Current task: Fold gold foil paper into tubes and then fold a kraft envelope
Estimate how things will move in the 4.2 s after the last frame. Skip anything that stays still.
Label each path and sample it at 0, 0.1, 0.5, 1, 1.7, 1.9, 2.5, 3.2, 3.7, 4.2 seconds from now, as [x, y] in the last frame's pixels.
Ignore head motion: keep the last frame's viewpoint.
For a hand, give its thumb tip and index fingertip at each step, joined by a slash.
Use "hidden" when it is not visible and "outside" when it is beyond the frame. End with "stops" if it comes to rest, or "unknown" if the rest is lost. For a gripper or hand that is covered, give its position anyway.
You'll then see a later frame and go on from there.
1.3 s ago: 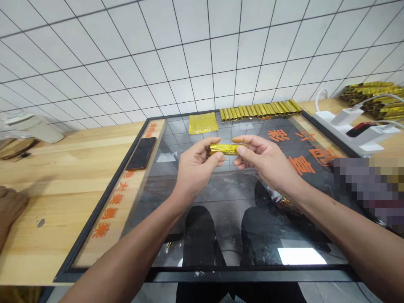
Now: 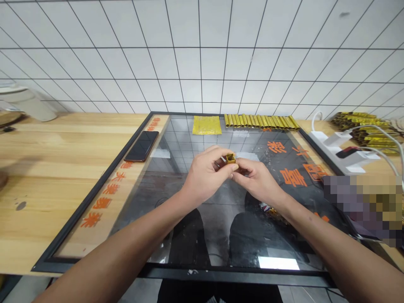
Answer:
gold foil paper tube: [232, 161] [231, 160] [234, 159] [235, 159] [230, 148] [232, 149] [233, 150] [234, 148] [237, 148] [218, 151]
left hand: [234, 166]/[235, 162] [234, 165]/[233, 157] [228, 158]/[224, 155] [227, 159]/[228, 157] [221, 147]/[214, 150] [224, 150]/[218, 152] [224, 152]/[221, 153] [221, 147]/[217, 153] [221, 147]/[217, 153] [225, 149]/[223, 155]
right hand: [226, 173]/[230, 177] [226, 173]/[229, 176] [232, 167]/[228, 163] [235, 165]/[229, 160] [241, 154]/[246, 151] [244, 151]/[247, 153] [244, 152]/[246, 154] [244, 152]/[247, 151] [245, 153]/[247, 152] [239, 156]/[244, 156]

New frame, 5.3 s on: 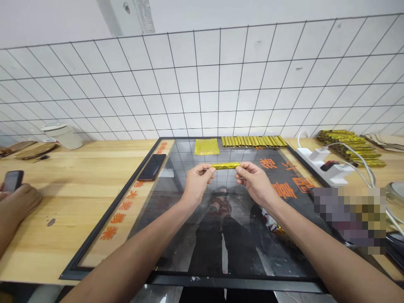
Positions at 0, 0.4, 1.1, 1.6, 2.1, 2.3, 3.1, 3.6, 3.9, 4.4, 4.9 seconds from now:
gold foil paper tube: [225, 166] [226, 166] [225, 166] [227, 166] [227, 167] [225, 171] [226, 174] stops
left hand: [217, 169]/[214, 171] [217, 168]/[215, 170] [217, 168]/[215, 170] [218, 170]/[217, 172] [214, 166]/[212, 169] [216, 163]/[214, 167] [224, 176]/[222, 177] [224, 178]/[222, 178] [226, 179]/[224, 178] [226, 181]/[224, 180] [225, 181]/[225, 175]
right hand: [236, 168]/[239, 169] [236, 169]/[238, 169] [232, 171]/[235, 170] [234, 170]/[237, 168] [236, 169]/[238, 169] [233, 173]/[235, 171] [231, 175]/[234, 173] [231, 175]/[235, 173] [230, 175]/[233, 175] [231, 174]/[234, 167] [232, 173]/[234, 171]

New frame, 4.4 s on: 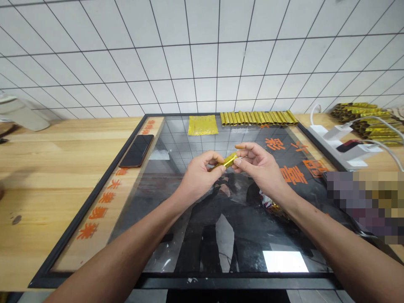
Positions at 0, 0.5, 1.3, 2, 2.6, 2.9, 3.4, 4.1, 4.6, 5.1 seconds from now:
gold foil paper tube: [227, 162] [225, 161] [228, 153] [226, 156] [225, 157] stops
left hand: [227, 167]/[225, 166] [226, 168]/[225, 160] [220, 153]/[214, 158] [216, 154]/[210, 159] [215, 153]/[206, 160] [216, 153]/[207, 160] [214, 155]/[208, 149] [215, 154]/[211, 146] [215, 156]/[209, 150] [214, 158]/[209, 151]
right hand: [234, 159]/[237, 150] [235, 158]/[237, 155] [240, 153]/[243, 148] [234, 159]/[236, 152] [234, 161]/[235, 156] stops

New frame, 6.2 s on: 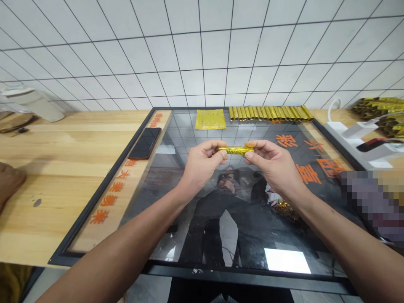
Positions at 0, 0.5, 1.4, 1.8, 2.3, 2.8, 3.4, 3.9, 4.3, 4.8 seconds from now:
gold foil paper tube: [235, 151] [237, 151] [237, 150] [236, 151] [237, 153] [241, 156] [242, 158] [239, 163] [239, 160] [236, 159]
left hand: [229, 153]/[227, 147] [229, 152]/[228, 146] [228, 150]/[226, 150] [234, 157]/[231, 148] [234, 157]/[232, 153] [237, 160]/[235, 160] [235, 162]/[236, 161] [233, 164]/[238, 167] [229, 160]/[232, 164] [229, 159]/[231, 162]
right hand: [245, 154]/[247, 146] [245, 154]/[246, 148] [244, 154]/[246, 148] [245, 153]/[248, 151] [242, 157]/[244, 153] [240, 159]/[242, 157] [239, 160]/[241, 160] [239, 163]/[239, 167] [241, 159]/[241, 163] [245, 156]/[246, 160]

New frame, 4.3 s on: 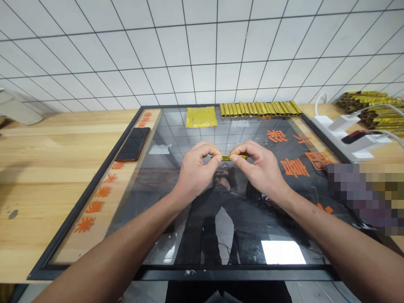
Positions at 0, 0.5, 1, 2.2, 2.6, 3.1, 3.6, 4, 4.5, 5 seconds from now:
right hand: [231, 157]/[232, 161] [235, 153]/[236, 157] [235, 154]/[235, 159] [234, 157]/[236, 160] [232, 158]/[233, 162] [230, 160]/[231, 162] [232, 157]/[232, 160] [232, 156]/[232, 159] [230, 156]/[231, 156] [227, 157]/[224, 156]

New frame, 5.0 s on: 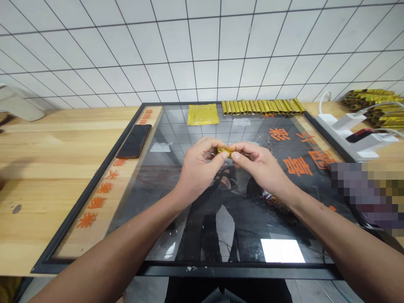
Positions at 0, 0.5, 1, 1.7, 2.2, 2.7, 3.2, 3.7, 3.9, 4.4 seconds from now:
gold foil paper tube: [229, 152] [225, 153] [227, 156] [226, 154] [224, 155] [233, 152] [236, 153] [239, 151] [238, 151] [232, 152]
left hand: [226, 154]/[227, 152] [221, 157]/[230, 146] [229, 161]/[233, 154] [229, 157]/[230, 152] [217, 145]/[216, 151] [226, 148]/[227, 160] [229, 147]/[230, 162] [228, 156]/[228, 159] [228, 156]/[228, 159] [232, 153]/[229, 157]
right hand: [230, 154]/[226, 153] [226, 164]/[221, 159] [222, 168]/[225, 168] [225, 169]/[224, 163] [225, 166]/[223, 149] [229, 162]/[228, 152] [232, 158]/[232, 149] [231, 159]/[231, 150] [231, 159]/[231, 150] [232, 156]/[232, 145]

